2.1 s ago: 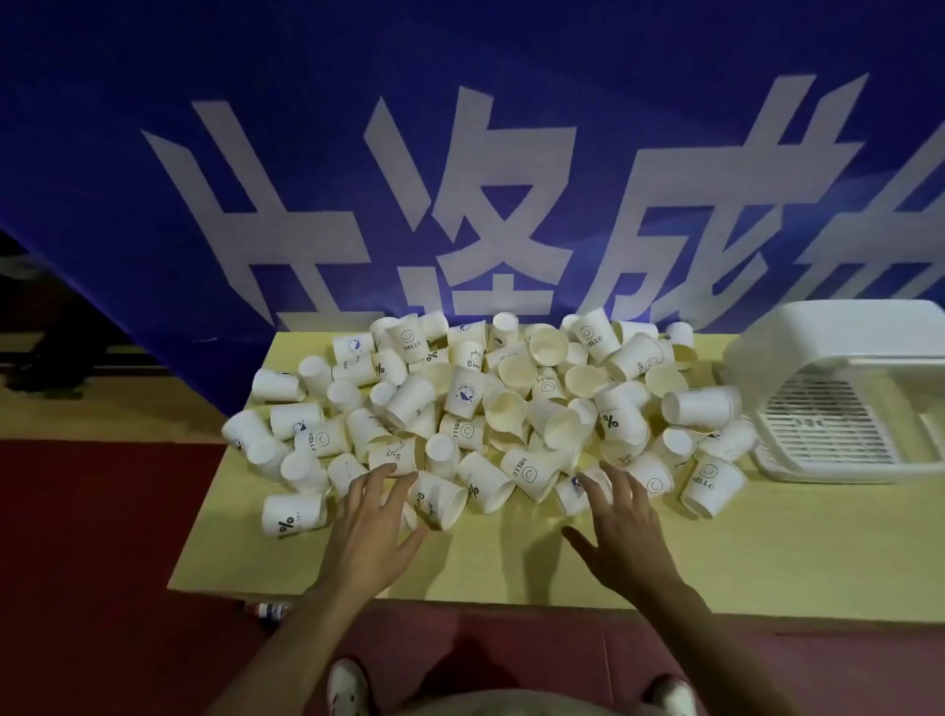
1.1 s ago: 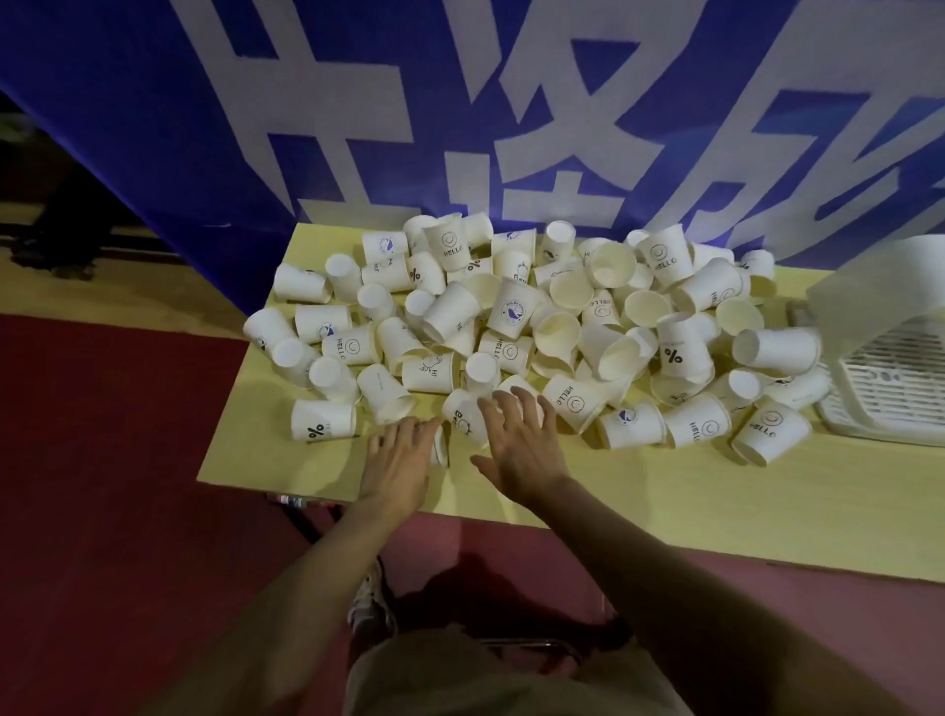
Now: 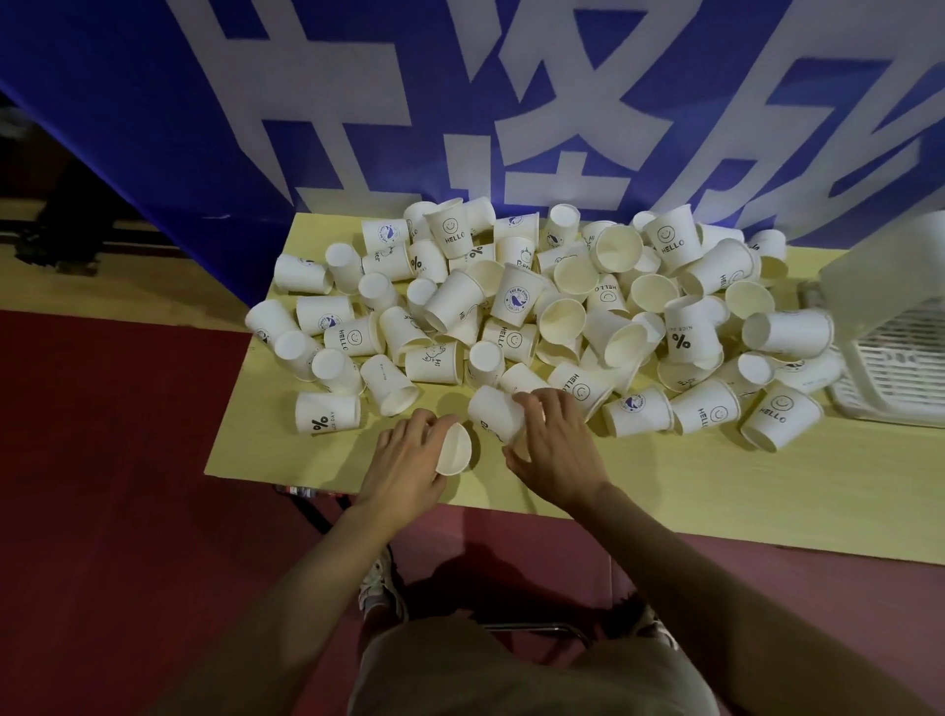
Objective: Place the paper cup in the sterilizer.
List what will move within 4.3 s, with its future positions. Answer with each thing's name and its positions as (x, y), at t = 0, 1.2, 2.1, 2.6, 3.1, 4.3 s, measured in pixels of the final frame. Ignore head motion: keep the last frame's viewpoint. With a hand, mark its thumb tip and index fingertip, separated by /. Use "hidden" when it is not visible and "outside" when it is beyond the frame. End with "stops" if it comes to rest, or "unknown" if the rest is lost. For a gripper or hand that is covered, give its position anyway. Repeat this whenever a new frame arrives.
white paper cup: (447, 449) outside outside outside outside hidden
white paper cup with black print: (498, 413) outside outside outside outside (882, 376)
left hand: (438, 484)/(449, 421) (887, 409)/(894, 342) outside outside/(934, 347) outside/(940, 344) (818, 458)/(819, 400)
right hand: (507, 453)/(524, 403) outside outside outside outside (918, 396)/(915, 351)

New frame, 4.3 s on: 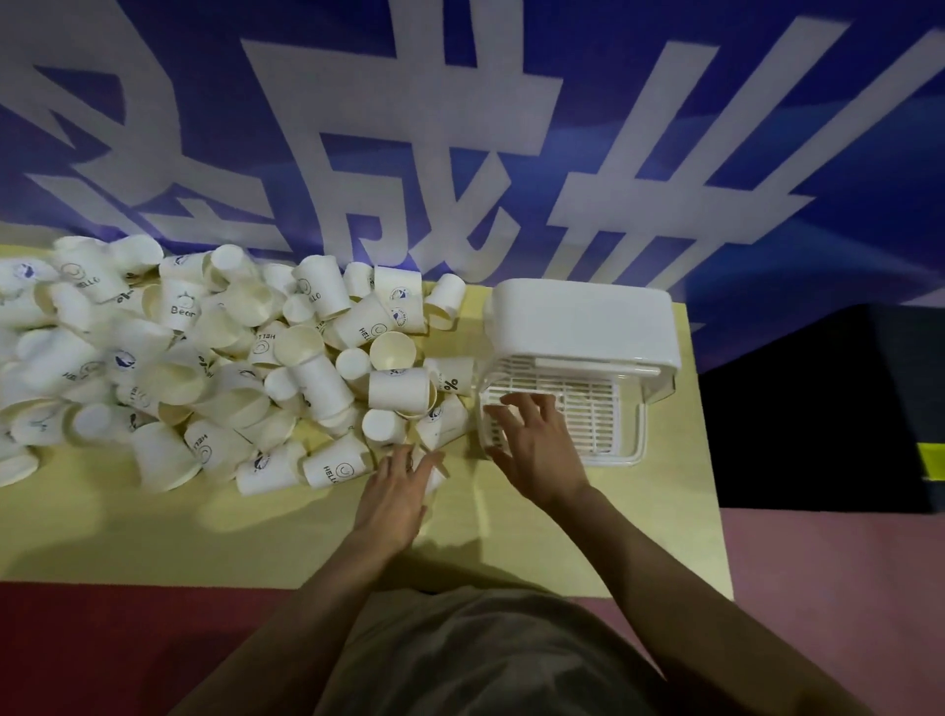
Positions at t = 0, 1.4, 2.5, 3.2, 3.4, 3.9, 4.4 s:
white paper cup with black print: (505, 424) (525, 424) (525, 424) hidden hidden hidden hidden
white HELLO smiley paper cup: (422, 475) (379, 505) (518, 447) (533, 429) (527, 429) (535, 431) hidden
white printed paper cup: (443, 422) (452, 470) (591, 459) (618, 446) (615, 444) (591, 437) (533, 424)
left hand: (425, 510)/(435, 453) (377, 534)/(382, 477) (527, 476)/(521, 412) (539, 456)/(556, 404) (539, 457)/(547, 404) (526, 452)/(535, 399) (478, 494)/(474, 440)
right hand: (490, 453)/(495, 410) (453, 493)/(451, 446) (590, 488)/(585, 436) (617, 473)/(620, 423) (613, 471)/(616, 422) (590, 456)/(591, 408) (533, 450)/(523, 403)

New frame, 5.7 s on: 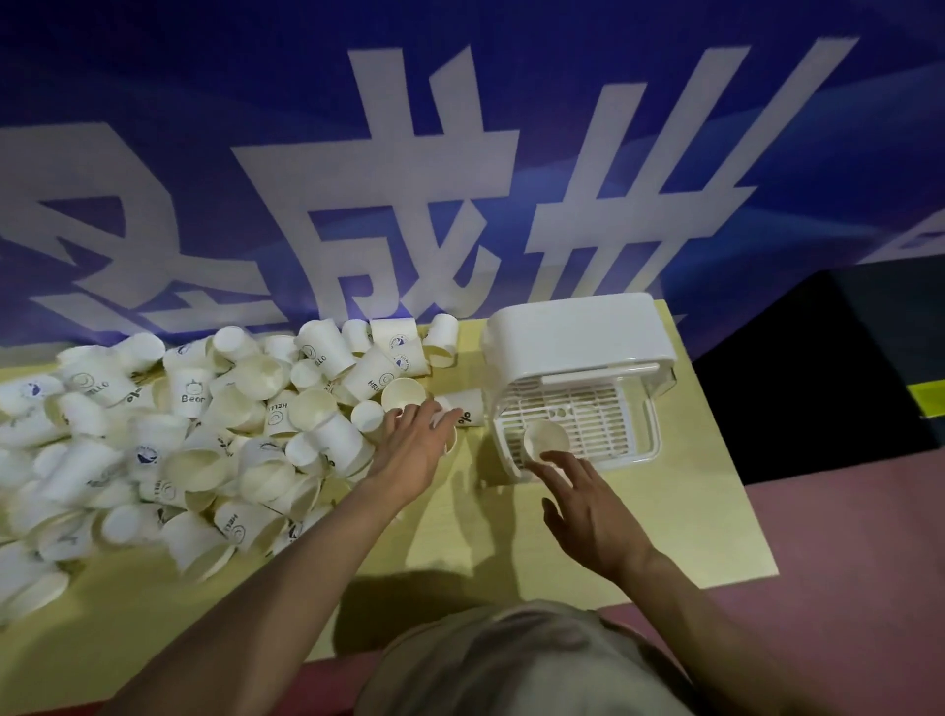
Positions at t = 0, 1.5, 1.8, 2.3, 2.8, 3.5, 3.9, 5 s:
white paper cup: (422, 430) (417, 483) (520, 465) (580, 441) (577, 441) (579, 440) hidden hidden
white Deer paper cup: hidden (486, 462) (584, 466) (653, 451) (662, 447) (601, 438) (553, 437) (541, 441)
left hand: (420, 461)/(455, 411) (436, 508)/(441, 455) (522, 490)/(525, 436) (562, 469)/(573, 417) (564, 464)/(559, 415) (541, 495)/(516, 451) (487, 495)/(474, 450) (383, 539)/(377, 488)
right hand: (549, 505)/(531, 461) (494, 491)/(488, 440) (585, 492)/(588, 441) (659, 474)/(661, 425) (673, 467)/(664, 420) (607, 456)/(594, 412) (553, 472)/(539, 424) (430, 488)/(410, 441)

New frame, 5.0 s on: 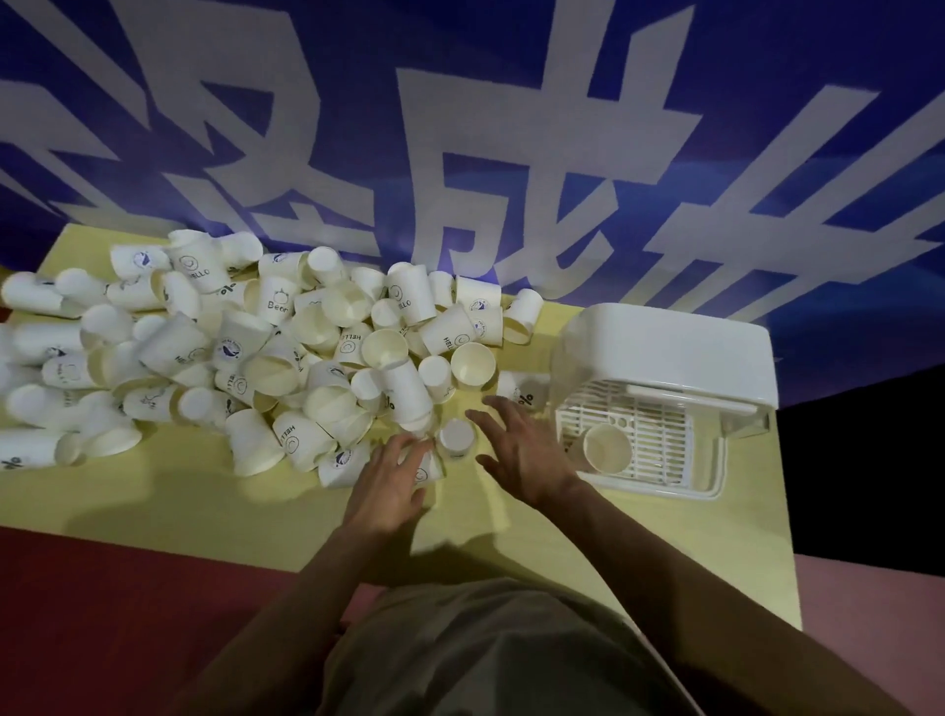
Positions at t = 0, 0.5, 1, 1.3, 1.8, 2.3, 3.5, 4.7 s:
white HELLO smiley paper cup: (419, 466) (429, 475) (421, 482) (420, 482) (429, 476) (544, 454) (601, 449) hidden
white printed paper cup: (456, 437) (457, 440) (477, 450) (490, 472) (503, 475) (622, 478) (701, 491) (604, 450)
left hand: (422, 492)/(428, 443) (425, 505)/(423, 468) (423, 503)/(420, 452) (424, 504)/(423, 454) (435, 505)/(444, 448) (567, 484)/(565, 419) (621, 484)/(604, 430) (527, 496)/(516, 451)
right hand: (483, 460)/(474, 409) (460, 459)/(451, 426) (489, 483)/(484, 436) (488, 501)/(482, 437) (500, 505)/(514, 478) (613, 499)/(639, 447) (709, 518)/(748, 474) (598, 481)/(611, 435)

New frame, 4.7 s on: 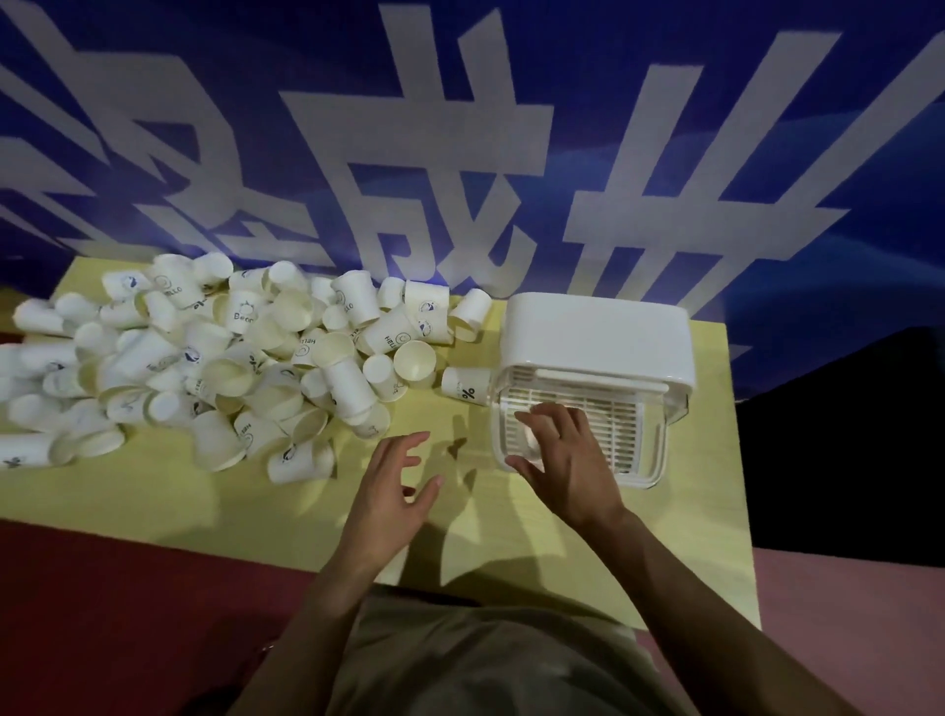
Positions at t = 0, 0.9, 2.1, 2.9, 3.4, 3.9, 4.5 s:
white paper cup: (275, 396) (275, 396) (263, 388) (393, 399) (544, 426) (541, 433) hidden
white paper cup with % sign: (350, 388) (349, 387) (347, 372) (482, 444) (634, 468) (624, 451) (546, 430)
left hand: (438, 479)/(427, 436) (239, 446)/(238, 408) (269, 407)/(262, 369) (408, 435)/(396, 366) (554, 450)/(549, 399) (553, 457)/(544, 407) (485, 458)/(474, 405)
right hand: (512, 464)/(525, 418) (318, 414)/(367, 384) (317, 397)/(354, 368) (468, 459)/(507, 410) (631, 487)/(655, 441) (620, 470)/(650, 422) (529, 451)/(546, 402)

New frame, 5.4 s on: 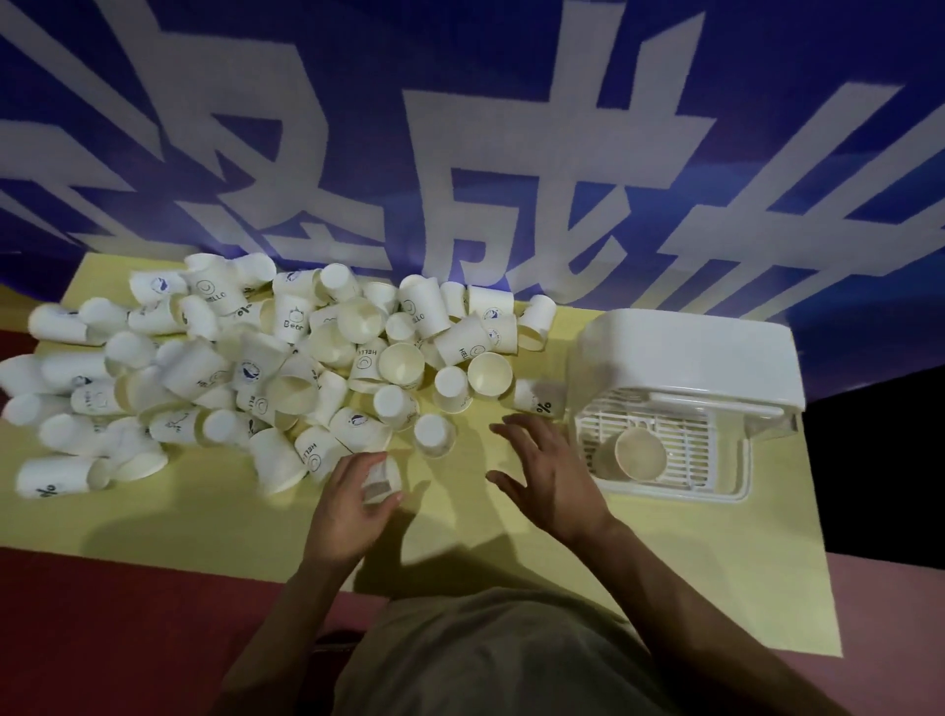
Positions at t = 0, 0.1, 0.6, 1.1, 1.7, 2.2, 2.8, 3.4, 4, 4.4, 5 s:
white paper cup with blue logo: (376, 480) (377, 478) (396, 488) (394, 476) (406, 468) (541, 452) (629, 451) (606, 457) hidden hidden hidden
white Deer paper cup: (433, 434) (433, 434) (427, 434) (448, 447) (474, 444) (623, 473) (746, 473) (682, 463) (631, 458) (628, 453) hidden
left hand: (401, 498)/(387, 459) (393, 495)/(379, 459) (381, 519)/(383, 467) (387, 499)/(373, 437) (408, 495)/(394, 435) (568, 485)/(557, 423) (676, 480)/(679, 430) (678, 489)/(650, 433) (648, 494)/(634, 434) (643, 499)/(628, 436) (629, 440)/(614, 406)
right hand: (490, 475)/(499, 427) (466, 468)/(471, 418) (428, 457)/(409, 417) (445, 472)/(448, 424) (453, 466)/(476, 442) (614, 491)/(659, 445) (773, 497)/(807, 451) (708, 486)/(721, 431) (656, 478)/(664, 421) (671, 504)/(675, 443) (660, 439)/(653, 422)

